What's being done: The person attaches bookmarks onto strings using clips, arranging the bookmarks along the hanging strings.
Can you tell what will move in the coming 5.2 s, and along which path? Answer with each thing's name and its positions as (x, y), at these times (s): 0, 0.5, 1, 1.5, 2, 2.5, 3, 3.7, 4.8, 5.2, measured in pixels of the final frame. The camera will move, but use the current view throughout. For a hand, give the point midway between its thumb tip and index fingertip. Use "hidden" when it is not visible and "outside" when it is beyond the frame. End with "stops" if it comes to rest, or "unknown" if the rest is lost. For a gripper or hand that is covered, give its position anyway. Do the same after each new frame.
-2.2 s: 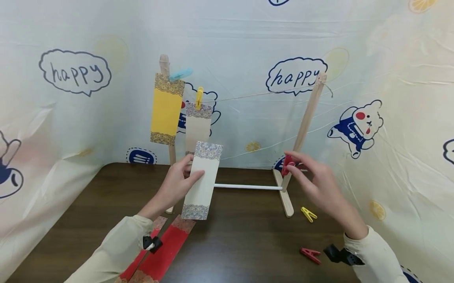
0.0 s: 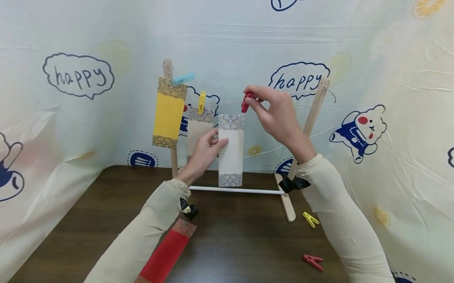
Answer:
red clip: (246, 102) (234, 94) (231, 103) (232, 109) stops
left hand: (221, 135) (222, 131) (221, 128) (217, 140) (211, 153) (206, 161) (199, 178) (184, 203) (159, 229) (159, 237)
right hand: (238, 98) (224, 88) (220, 95) (224, 100) (236, 106) (251, 123) (271, 140) (281, 184) (309, 227) (312, 236)

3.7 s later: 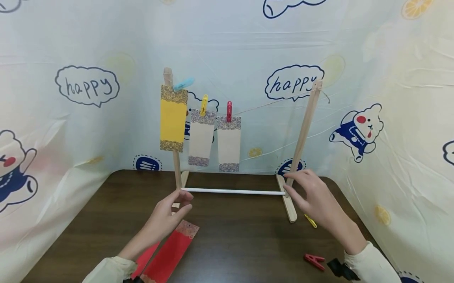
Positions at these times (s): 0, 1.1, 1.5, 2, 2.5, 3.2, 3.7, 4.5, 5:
red bookmark with patterned ends: (169, 256) (169, 256) (169, 256) (171, 254) (175, 260) (174, 254) (179, 244) (180, 235) (181, 226)
red clip: (314, 260) (314, 260) (314, 260) (314, 260) (316, 258) (316, 254) (314, 243) (313, 242) (316, 237)
left hand: (186, 203) (162, 228) (162, 236) (168, 249) (169, 261) (166, 250) (171, 235) (168, 228) (168, 222)
right hand: (278, 183) (308, 226) (312, 235) (308, 249) (309, 261) (308, 258) (308, 245) (309, 244) (313, 241)

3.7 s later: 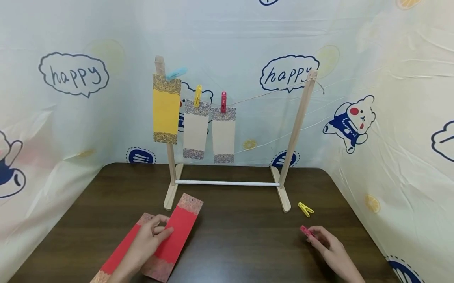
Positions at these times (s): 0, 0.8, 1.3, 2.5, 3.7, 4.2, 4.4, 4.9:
red bookmark with patterned ends: (174, 237) (175, 227) (176, 218) (183, 211) (202, 201) (208, 193) (211, 190) (218, 186)
red clip: (307, 233) (306, 231) (309, 227) (318, 218) (320, 191) (320, 184) (320, 183) (322, 181)
left hand: (166, 228) (163, 221) (163, 215) (170, 208) (189, 199) (194, 190) (197, 188) (203, 183)
right hand: (301, 234) (302, 234) (306, 230) (315, 221) (319, 192) (321, 188) (320, 188) (322, 185)

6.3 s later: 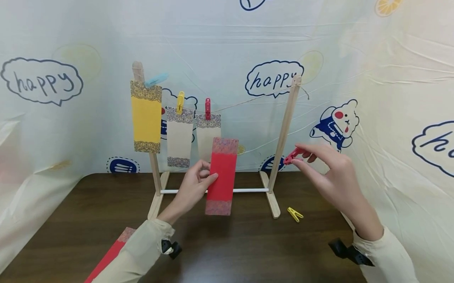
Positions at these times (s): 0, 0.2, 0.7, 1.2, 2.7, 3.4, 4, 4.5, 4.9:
red bookmark with patterned ends: (222, 176) (226, 173) (232, 164) (240, 157) (238, 148) (238, 148) (235, 142) stops
red clip: (293, 156) (287, 146) (273, 125) (258, 108) (242, 107) (242, 109) (237, 107) stops
left hand: (209, 173) (212, 170) (219, 163) (227, 156) (225, 147) (226, 148) (221, 157) (205, 174) (194, 186)
right hand: (289, 156) (283, 146) (268, 123) (249, 101) (229, 101) (229, 103) (230, 108) (248, 140) (261, 164)

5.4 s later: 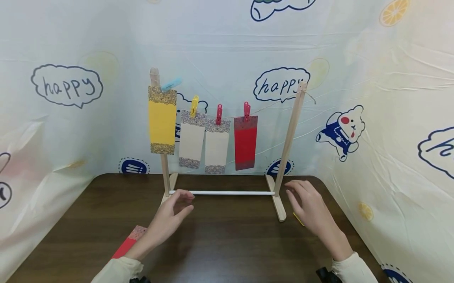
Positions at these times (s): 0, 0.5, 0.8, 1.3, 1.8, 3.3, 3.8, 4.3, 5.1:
red bookmark with patterned ends: (123, 251) (123, 251) (123, 251) (123, 251) (123, 251) (144, 268) (159, 261) (170, 255) (170, 257)
yellow clip: (299, 219) (299, 219) (299, 219) (299, 219) (299, 219) (301, 218) (302, 218) (303, 218) (313, 224)
left hand: (186, 202) (161, 211) (149, 217) (138, 223) (122, 235) (143, 250) (156, 242) (158, 239) (160, 239)
right hand: (280, 190) (288, 205) (296, 210) (302, 217) (304, 220) (297, 224) (299, 224) (299, 223) (313, 220)

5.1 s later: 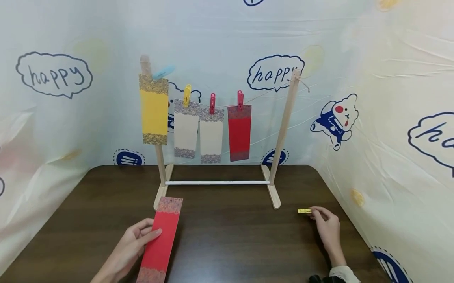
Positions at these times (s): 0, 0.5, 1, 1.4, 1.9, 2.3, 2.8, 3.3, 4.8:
red bookmark with patterned ends: (160, 243) (171, 237) (182, 228) (193, 220) (213, 204) (230, 191) (251, 172) (264, 157) hidden
yellow clip: (306, 211) (306, 205) (312, 200) (311, 192) (310, 183) (316, 174) (318, 152) (315, 128) hidden
left hand: (155, 229) (164, 226) (173, 217) (185, 210) (205, 193) (221, 180) (241, 162) (253, 147) unknown
right hand: (306, 209) (307, 204) (312, 196) (311, 190) (310, 179) (313, 170) (316, 152) (314, 127) unknown

